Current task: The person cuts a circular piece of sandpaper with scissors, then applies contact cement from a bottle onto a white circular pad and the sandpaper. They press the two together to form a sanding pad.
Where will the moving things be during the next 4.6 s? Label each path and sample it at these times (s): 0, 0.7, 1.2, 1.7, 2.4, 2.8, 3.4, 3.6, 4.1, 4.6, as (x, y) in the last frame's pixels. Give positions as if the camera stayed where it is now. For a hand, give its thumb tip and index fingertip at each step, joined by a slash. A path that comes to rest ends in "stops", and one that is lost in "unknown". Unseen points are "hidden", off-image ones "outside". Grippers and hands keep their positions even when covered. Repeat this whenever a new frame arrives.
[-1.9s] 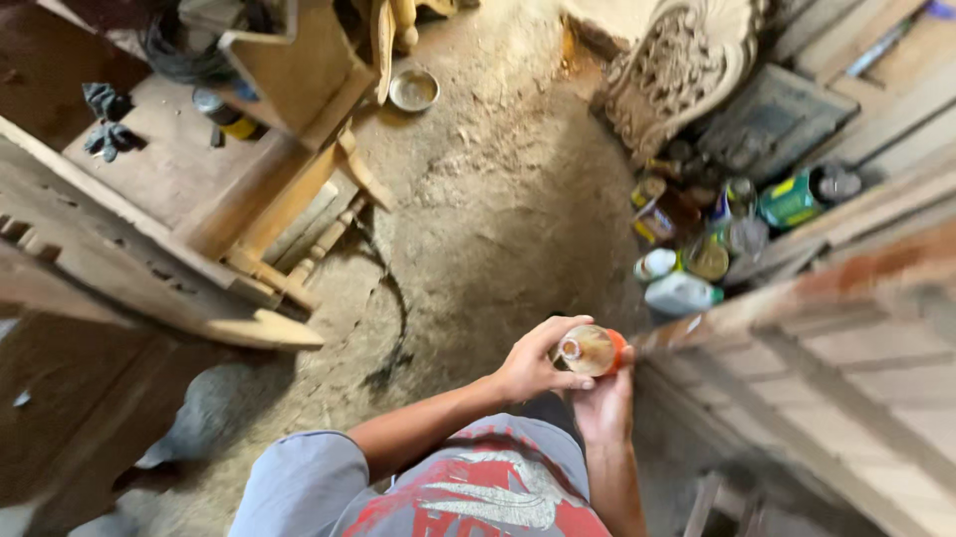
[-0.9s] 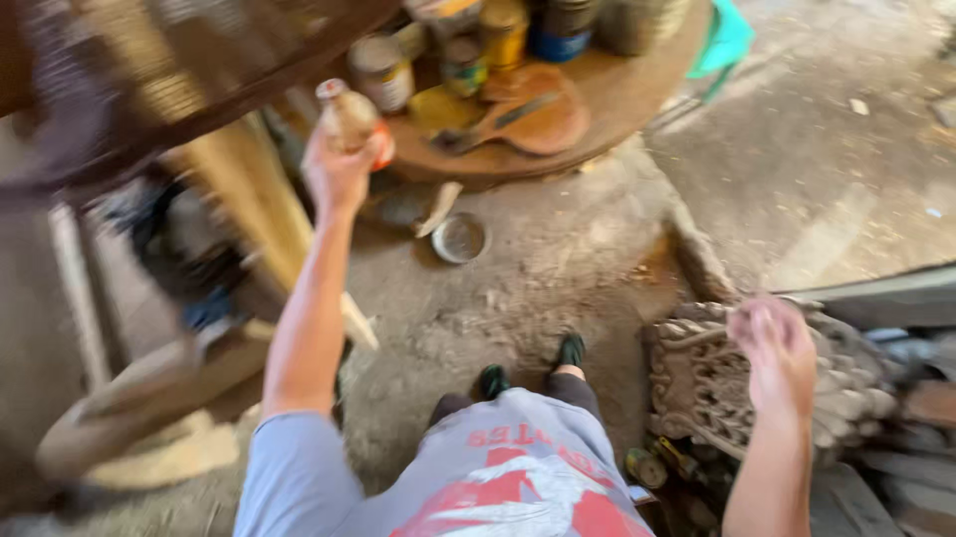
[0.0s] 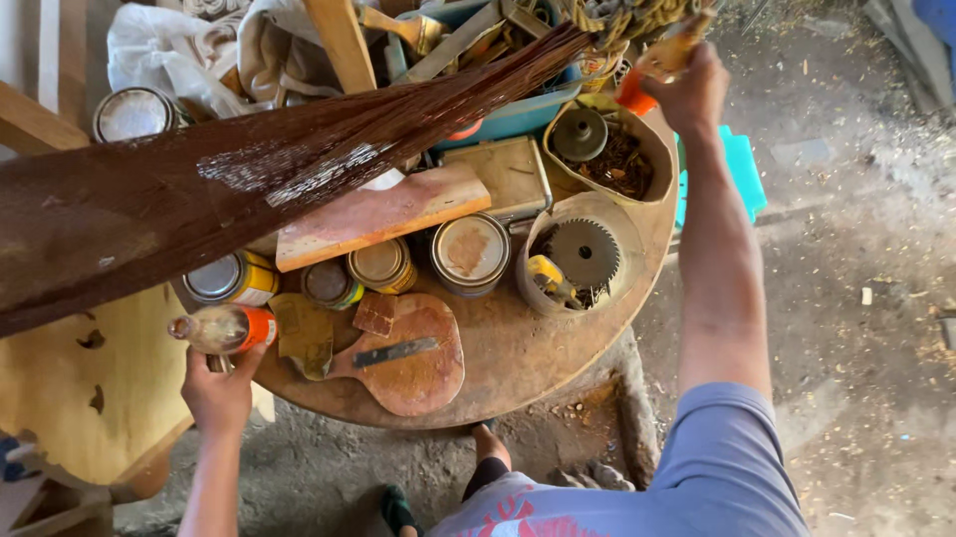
open glass bottle with orange label: (227, 328) (293, 286) (293, 286) hidden hidden hidden hidden hidden hidden hidden
contact cement bottle with orange label and stopper: (660, 64) outside outside outside outside outside outside outside hidden hidden
white circular pad: hidden (215, 449) hidden hidden hidden hidden outside outside outside outside
left hand: (262, 343)/(220, 328) (250, 431)/(201, 413) outside outside outside outside outside outside outside outside
right hand: (643, 78)/(679, 54) outside/(675, 516) outside outside outside outside outside outside outside outside

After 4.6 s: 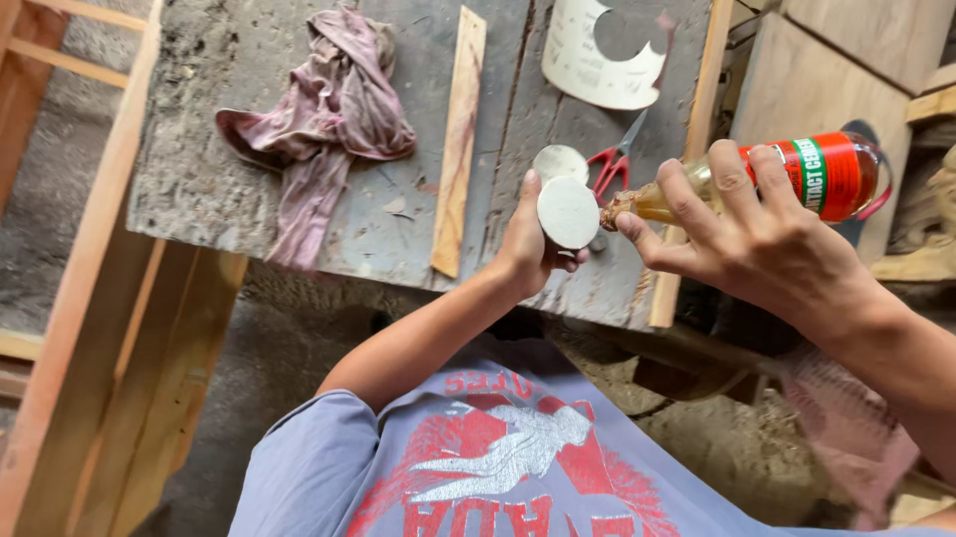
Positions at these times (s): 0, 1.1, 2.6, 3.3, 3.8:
contact cement bottle with orange label and stopper: (754, 183) (773, 79) (733, 135) (687, 158) (661, 148)
white circular pad: (568, 212) (631, 182) (626, 213) (630, 214) (620, 208)
left hand: (529, 173)/(595, 203) (594, 150)/(643, 164) (593, 181)/(637, 185) (594, 182)/(641, 184) (590, 189)/(628, 176)
right hand: (691, 218)/(625, 207) (735, 164)/(649, 157) (718, 214)/(644, 179) (701, 238)/(655, 168) (676, 221)/(629, 169)

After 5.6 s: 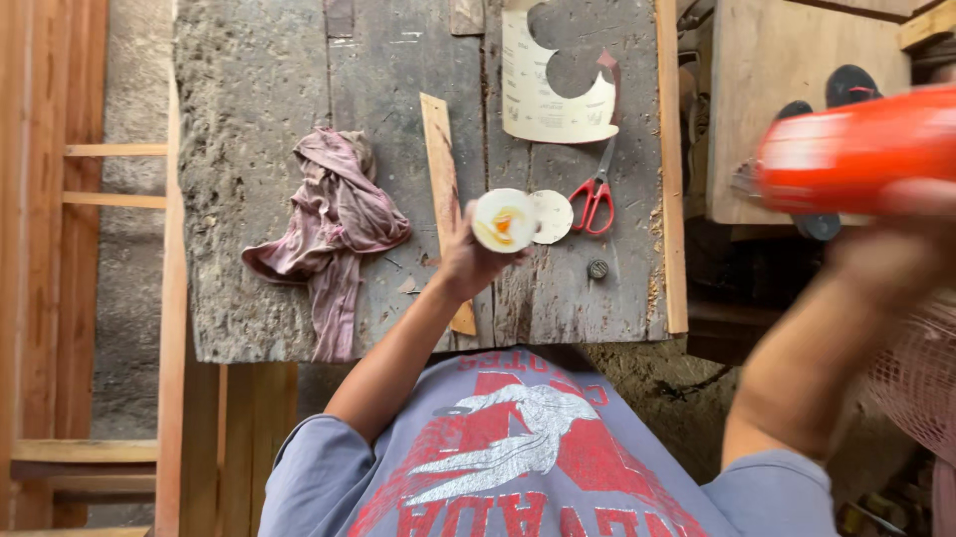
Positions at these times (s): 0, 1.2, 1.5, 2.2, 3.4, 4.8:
contact cement bottle with orange label and stopper: (866, 152) (580, 156) stops
white circular pad: (505, 221) (526, 189) (563, 184) (510, 210) (503, 266) (516, 244)
round sandpaper disc: (550, 216) (550, 216) (550, 216) (550, 216) (513, 260) (522, 263)
left hand: (468, 203)/(520, 206) (492, 165)/(536, 148) (527, 157)/(574, 143) (474, 190)/(522, 174) (472, 261)/(510, 234) (490, 265)/(505, 219)
right hand: (882, 193)/outside (638, 178)/(646, 146) (620, 134)/(626, 114) (674, 154)/(697, 153) (507, 284)/(512, 250) (533, 286)/(537, 277)

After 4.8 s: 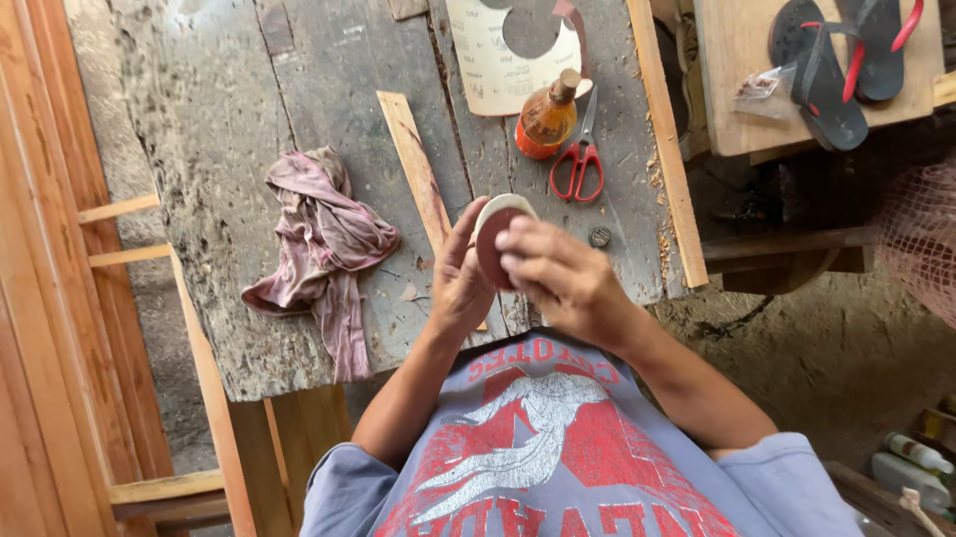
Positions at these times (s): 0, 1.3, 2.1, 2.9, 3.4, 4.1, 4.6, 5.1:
white circular pad: (499, 227) (496, 256) (495, 265) (453, 204) (401, 206) (403, 267) (426, 273) (454, 261)
round sandpaper disc: (503, 249) (510, 259) (502, 250) (472, 184) (438, 223) (379, 291) (434, 281) (466, 273)
left hand: (474, 256)/(483, 203) (468, 279)/(479, 217) (497, 313)/(468, 255) (452, 232)/(429, 184) (394, 236)/(377, 192) (368, 290)/(360, 235) (393, 294)/(405, 232) (418, 285)/(431, 224)
right hand: (520, 270)/(520, 261) (528, 287)/(506, 274) (519, 258)/(509, 240) (440, 186)/(431, 187) (405, 181)/(392, 183) (390, 303)/(366, 318) (466, 287)/(440, 293) (475, 291)/(460, 276)

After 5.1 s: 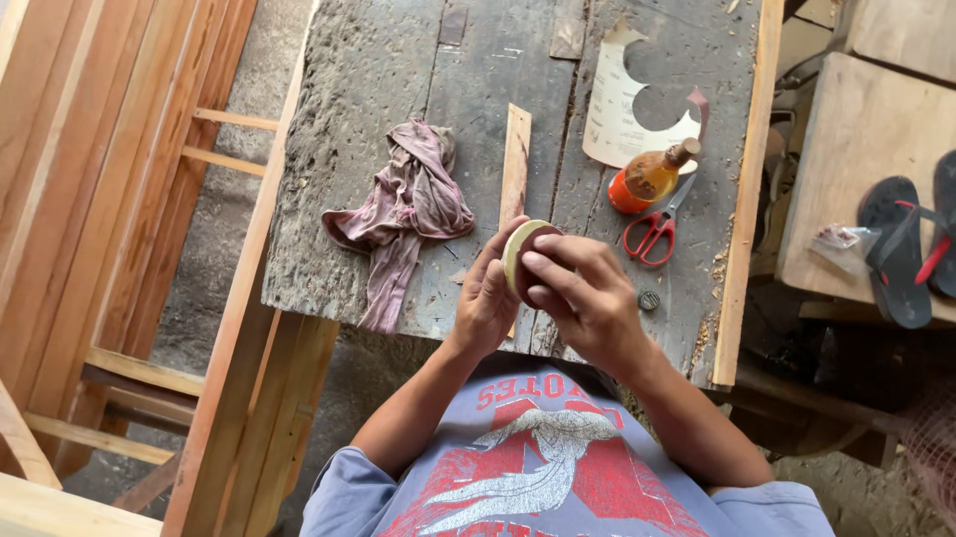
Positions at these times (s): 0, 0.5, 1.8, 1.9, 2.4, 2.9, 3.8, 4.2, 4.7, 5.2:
white circular pad: (524, 258) (531, 265) (545, 237) (549, 236) (551, 223) (541, 220) (547, 249) (541, 264) (546, 264) (569, 253)
round sandpaper disc: (539, 265) (547, 267) (545, 260) (545, 264) (551, 246) (549, 234) (554, 255) (552, 267) (552, 282) (570, 266)
left hand: (487, 263)/(518, 221) (499, 273)/(528, 227) (519, 239)/(543, 203) (523, 239)/(547, 204) (522, 229)/(546, 196) (540, 235)/(533, 188) (529, 249)/(548, 215) (518, 271)/(544, 231) (522, 283)/(545, 232) (555, 267)/(566, 216)
right hand: (537, 286)/(535, 264) (552, 293)/(544, 279) (539, 282)/(542, 261) (549, 273)/(554, 247) (542, 272)/(543, 249) (554, 274)/(554, 237) (558, 274)/(558, 242) (541, 290)/(543, 260) (554, 285)/(558, 261) (577, 261)/(577, 246)

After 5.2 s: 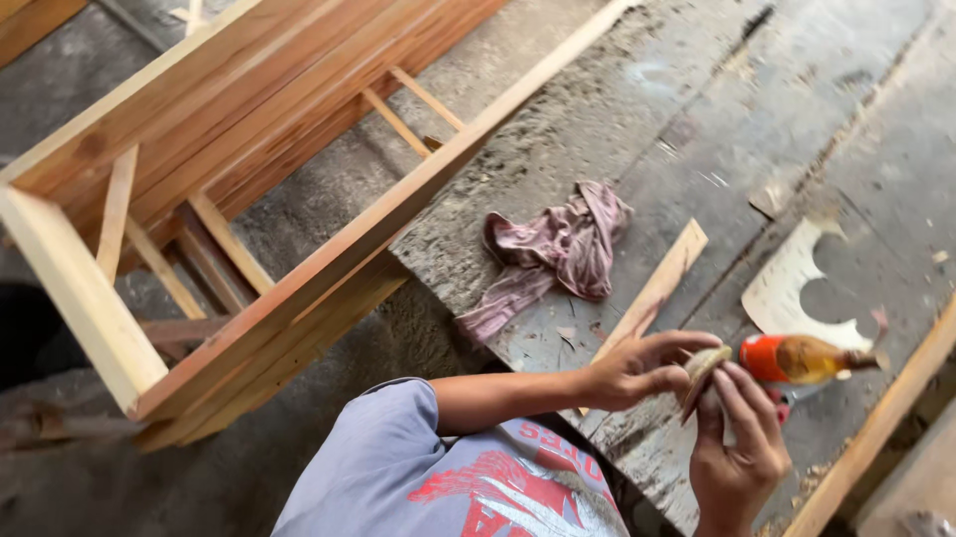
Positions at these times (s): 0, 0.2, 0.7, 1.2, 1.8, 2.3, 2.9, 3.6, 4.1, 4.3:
white circular pad: (702, 374) (704, 375) (697, 356) (698, 364) (669, 363) (667, 357) (660, 324) (675, 354) (656, 343) (660, 359)
round sandpaper disc: (705, 388) (714, 377) (706, 360) (718, 351) (675, 378) (685, 376) (736, 426) (682, 383) (712, 406) (696, 401)
left hand: (685, 379)/(716, 342) (685, 392)/(704, 343) (674, 369)/(703, 325) (679, 357)/(713, 329) (649, 348)/(682, 332) (639, 341)/(673, 322) (638, 319)/(660, 290) (652, 338)/(683, 324) (633, 323)/(664, 314) (635, 330)/(671, 326)
right hand: (715, 388)/(725, 375) (717, 382)/(725, 364) (722, 381)/(726, 359) (710, 385)/(717, 372) (684, 379)/(695, 362) (648, 408)/(683, 371) (797, 469)/(732, 393) (652, 418)/(679, 380) (668, 426)/(699, 393) (662, 428)/(689, 394)

